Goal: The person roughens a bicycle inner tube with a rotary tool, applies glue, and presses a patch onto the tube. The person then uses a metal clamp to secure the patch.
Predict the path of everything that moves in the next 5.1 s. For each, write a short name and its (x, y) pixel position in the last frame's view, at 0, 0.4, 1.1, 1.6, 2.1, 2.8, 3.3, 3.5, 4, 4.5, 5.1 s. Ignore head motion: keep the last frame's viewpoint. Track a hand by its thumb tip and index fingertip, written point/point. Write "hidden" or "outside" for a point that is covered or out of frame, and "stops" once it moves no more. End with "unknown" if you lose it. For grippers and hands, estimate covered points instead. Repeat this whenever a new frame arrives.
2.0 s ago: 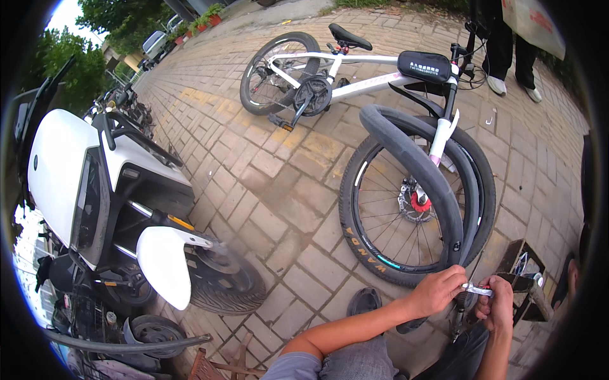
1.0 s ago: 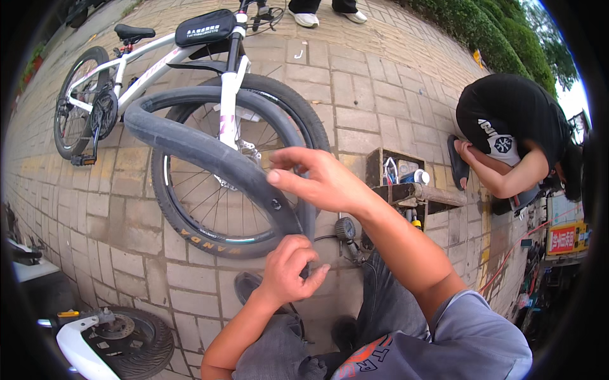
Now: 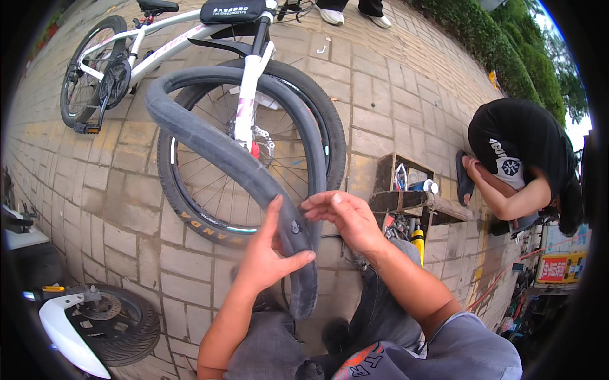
gray-black bicycle inner tube: (243, 166) (247, 179) (247, 177) (244, 181) (241, 182) (243, 180) (246, 181) (247, 180) (246, 180) (243, 182) (240, 181)
left hand: (310, 256)/(275, 198) (309, 260)/(276, 202) (311, 260)/(282, 204) (307, 264)/(274, 203) (301, 269)/(265, 201) (306, 265)/(273, 201) (311, 261)/(278, 202) (312, 261)/(279, 203) (311, 260)/(279, 205) (306, 266)/(271, 203) (300, 272)/(265, 201)
right hand: (332, 192)/(308, 196) (332, 244)/(316, 220) (303, 261)/(296, 232) (303, 259)/(293, 230) (301, 262)/(289, 236) (306, 263)/(295, 239) (304, 264)/(295, 241) (304, 264)/(295, 240) (297, 260)/(289, 236) (303, 256)/(293, 231) (304, 262)/(291, 238)

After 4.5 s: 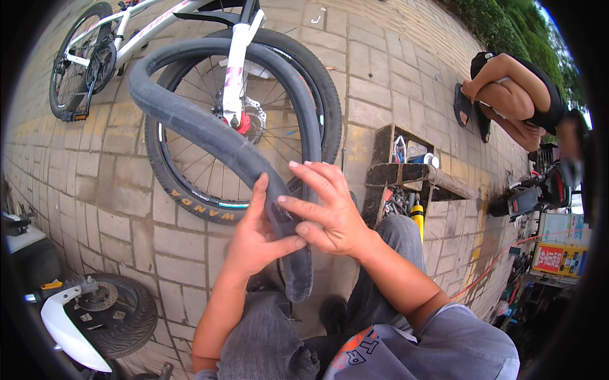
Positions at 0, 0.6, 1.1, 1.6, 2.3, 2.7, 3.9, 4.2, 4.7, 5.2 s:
gray-black bicycle inner tube: (234, 152) (231, 151) (232, 152) (235, 150) (231, 150) (217, 128) (214, 151) (228, 148) (233, 148) (234, 148)
right hand: (300, 232)/(288, 204) (300, 238)/(286, 212) (300, 241)/(286, 210) (300, 242)/(286, 213) (296, 236)/(285, 208) (315, 223)/(300, 200) (319, 235)/(304, 206) (302, 243)/(288, 214) (301, 240)/(289, 212) (294, 242)/(284, 215)

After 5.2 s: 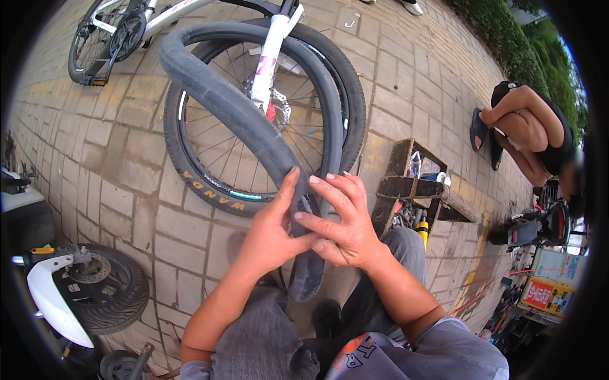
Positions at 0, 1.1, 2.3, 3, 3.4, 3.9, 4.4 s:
left hand: (322, 236)/(293, 170) (315, 243)/(278, 166) (311, 246)/(278, 166) (315, 243)/(277, 164) stops
right hand: (309, 241)/(302, 212) (318, 228)/(310, 198) (316, 241)/(308, 212) (317, 241)/(309, 209) (319, 237)/(312, 207) (319, 242)/(312, 215) (320, 237)/(311, 205)

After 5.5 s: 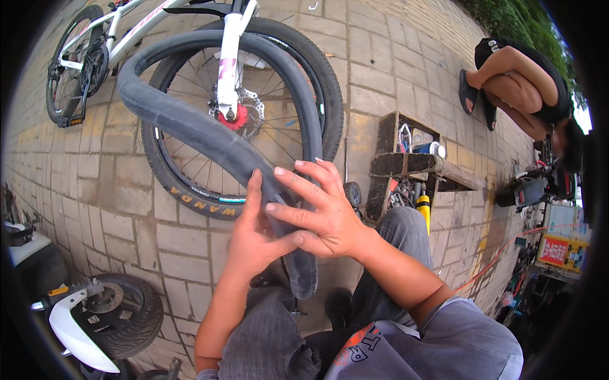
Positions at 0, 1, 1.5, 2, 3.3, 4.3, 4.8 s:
gray-black bicycle inner tube: (225, 149) (224, 150) (223, 151) (224, 151) (224, 152) (199, 126) (200, 122)
right hand: (293, 231)/(278, 201) (308, 227)/(290, 200) (303, 236)/(285, 210) (297, 233)/(281, 204) (302, 241)/(280, 213) (319, 224)/(299, 197) (320, 233)/(302, 216)

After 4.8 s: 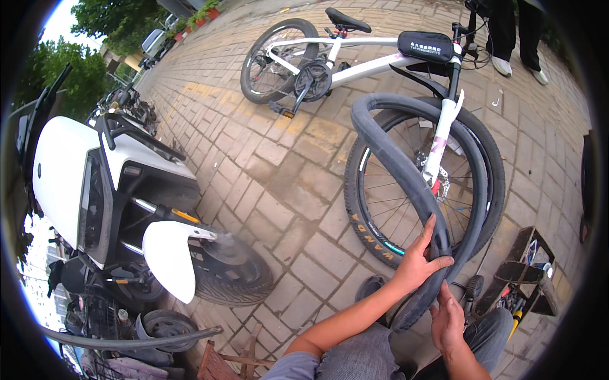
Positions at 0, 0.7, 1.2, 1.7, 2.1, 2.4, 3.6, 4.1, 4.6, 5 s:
gray-black bicycle inner tube: (409, 179) (410, 187) (410, 187) (411, 186) (405, 188) (403, 204) (423, 212) stops
left hand: (449, 261)/(428, 215) (447, 272)/(430, 224) (446, 272)/(429, 225) (447, 272)/(430, 224) (444, 274)/(426, 225) (438, 274)/(418, 226) (397, 348)/(418, 354) (459, 348)/(418, 336) outside (420, 286)/(414, 291)
right hand: (450, 299)/(441, 283) (466, 286)/(459, 296) (462, 286)/(456, 297) (469, 280)/(458, 296) (467, 286)/(459, 302) (457, 288)/(449, 304) (437, 295)/(446, 273) (435, 297)/(445, 274) (434, 298)/(443, 273) (437, 290)/(443, 271)

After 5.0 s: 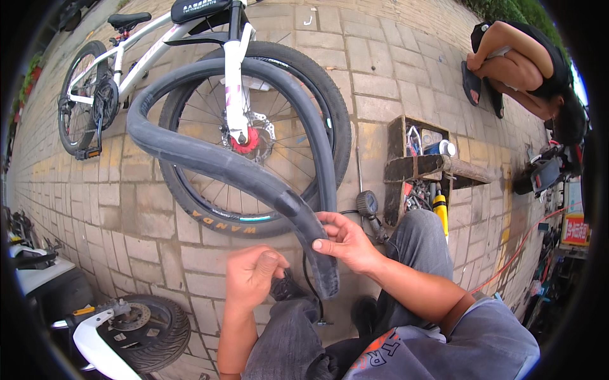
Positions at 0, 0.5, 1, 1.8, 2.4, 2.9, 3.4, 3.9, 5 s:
gray-black bicycle inner tube: (243, 175) (241, 175) (262, 170) (274, 130) (274, 99) (261, 131) (273, 157) (309, 177) (274, 148)
left hand: (283, 257)/(283, 264) (306, 246)/(301, 228) (334, 244)/(331, 220) (358, 238)/(374, 215) (373, 245)/(365, 241) (376, 244)/(363, 232) (348, 237)/(335, 238) (344, 242)/(330, 242) (376, 238)/(374, 200)
right hand: (314, 243)/(312, 217) (341, 218)/(336, 212) (371, 195)/(372, 221) (344, 219)/(347, 194) (358, 179)/(368, 156) (343, 238)/(344, 201) (434, 192)/(430, 204) (404, 158)/(404, 158) (396, 208)/(389, 204)

